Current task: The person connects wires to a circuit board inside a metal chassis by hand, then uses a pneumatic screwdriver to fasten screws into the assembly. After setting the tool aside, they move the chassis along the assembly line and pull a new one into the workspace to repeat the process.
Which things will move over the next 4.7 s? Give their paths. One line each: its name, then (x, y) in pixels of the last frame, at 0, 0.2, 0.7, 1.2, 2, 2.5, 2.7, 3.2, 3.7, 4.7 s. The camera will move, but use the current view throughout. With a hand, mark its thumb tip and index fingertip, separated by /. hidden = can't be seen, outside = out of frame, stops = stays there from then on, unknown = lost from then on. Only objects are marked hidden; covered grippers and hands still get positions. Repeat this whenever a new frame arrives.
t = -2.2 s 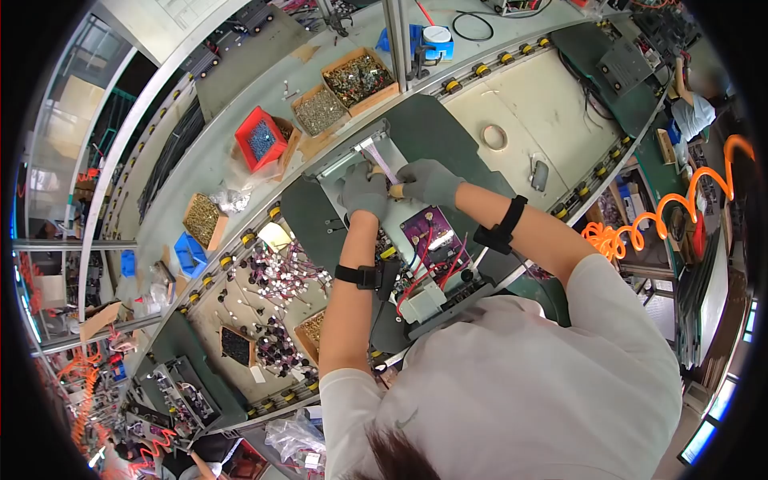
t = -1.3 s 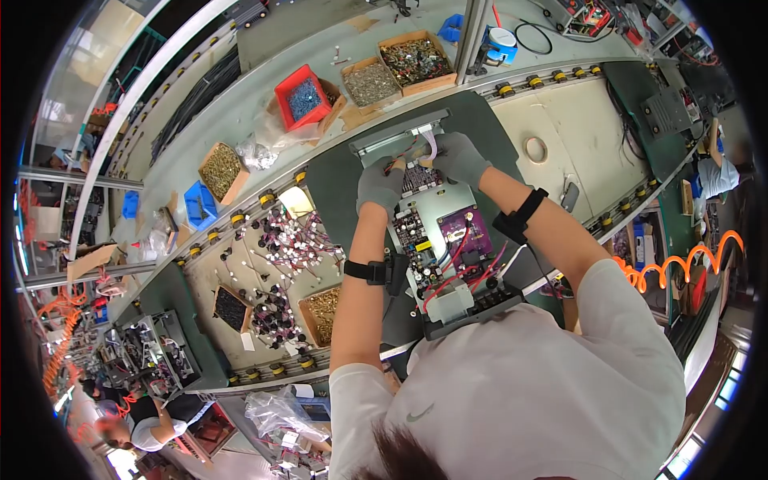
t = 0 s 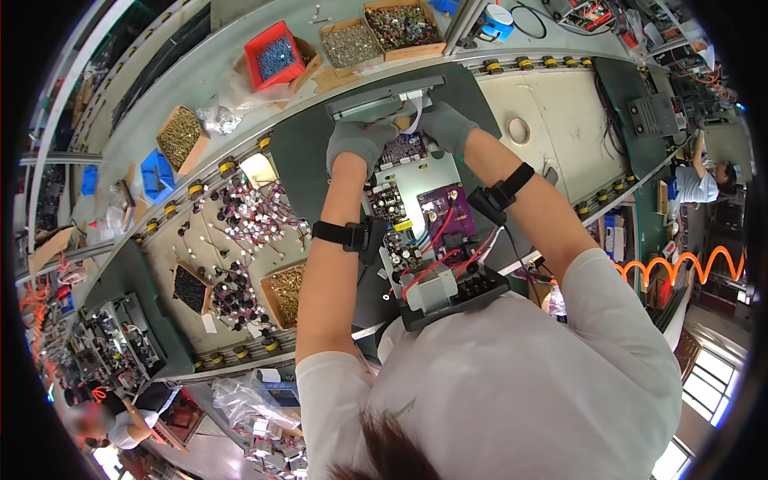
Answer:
open metal chassis with circuit boards: (418, 202) (418, 202) (418, 202) (418, 202) (413, 210) (452, 185) (468, 182) (465, 183) (469, 184) (448, 183)
white ribbon cable: (418, 113) (416, 112) (434, 129) stops
thin red and black wire with connectors: hidden hidden hidden hidden hidden (474, 306) (474, 306) (476, 292) (455, 275) (478, 278)
left hand: (390, 129)/(372, 123) (392, 131)/(372, 126) (430, 187)/(421, 159) outside outside (376, 278)/(374, 267) (426, 262)/(421, 242) (479, 259)/(473, 249) (448, 240)/(453, 239) (448, 253)/(447, 253)
right hand: (405, 122)/(417, 133) (398, 123)/(411, 132) (460, 160)/(451, 153) (469, 308)/(473, 289) (418, 325)/(429, 312) (515, 272)/(520, 269) (526, 259)/(531, 257) (527, 243)/(529, 244) (528, 245)/(531, 240) (450, 247)/(438, 252)

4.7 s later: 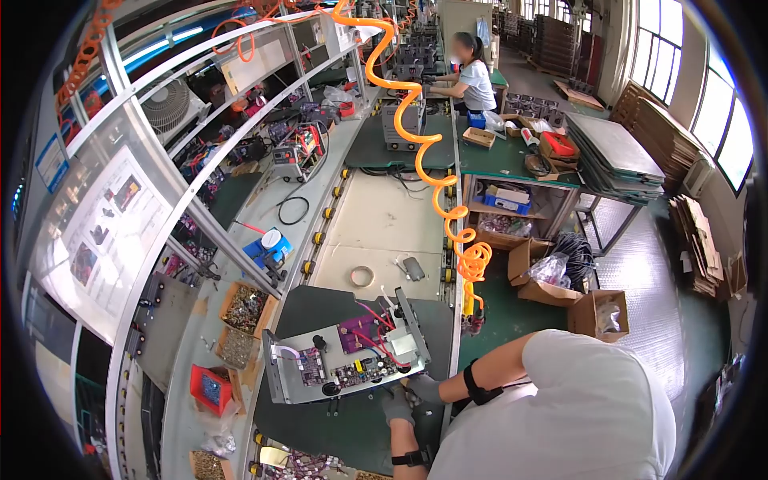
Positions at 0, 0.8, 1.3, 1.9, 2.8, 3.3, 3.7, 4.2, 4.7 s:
thin red and black wire with connectors: (397, 384) (393, 398) (393, 409) (381, 417) (393, 416) (389, 424) (385, 433) (390, 430) (385, 435)
left hand: (398, 386)/(401, 386) (390, 397)/(393, 401) (392, 411)/(399, 418) (398, 418)/(399, 419) (408, 419)/(402, 411) (426, 422)/(420, 416) (407, 427)/(397, 422) (417, 413)/(410, 403) (400, 421)/(393, 419)
right hand: (401, 381)/(401, 391) (397, 387)/(406, 398) (405, 397)/(409, 401) (397, 398)/(407, 406) (427, 396)/(422, 392) (408, 405)/(402, 405) (407, 404)/(404, 406) (415, 412)/(411, 408) (422, 404)/(419, 397)

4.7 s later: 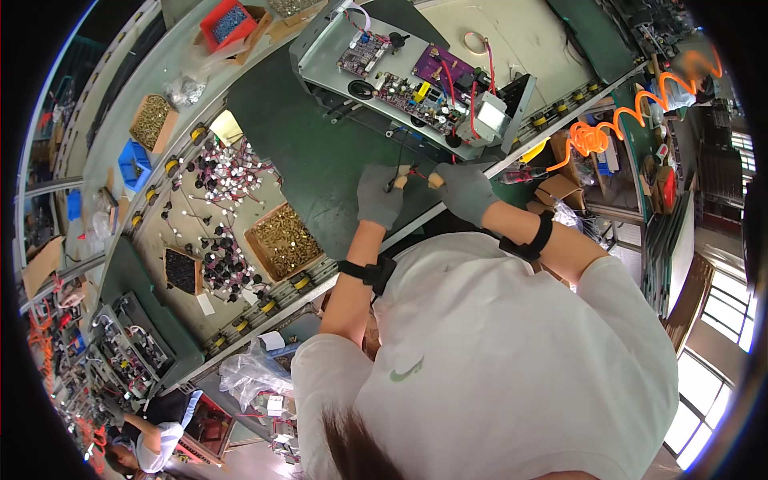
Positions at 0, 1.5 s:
thin red and black wire with connectors: (415, 174) (424, 188)
left hand: (401, 179)/(397, 171) (407, 205)/(411, 209)

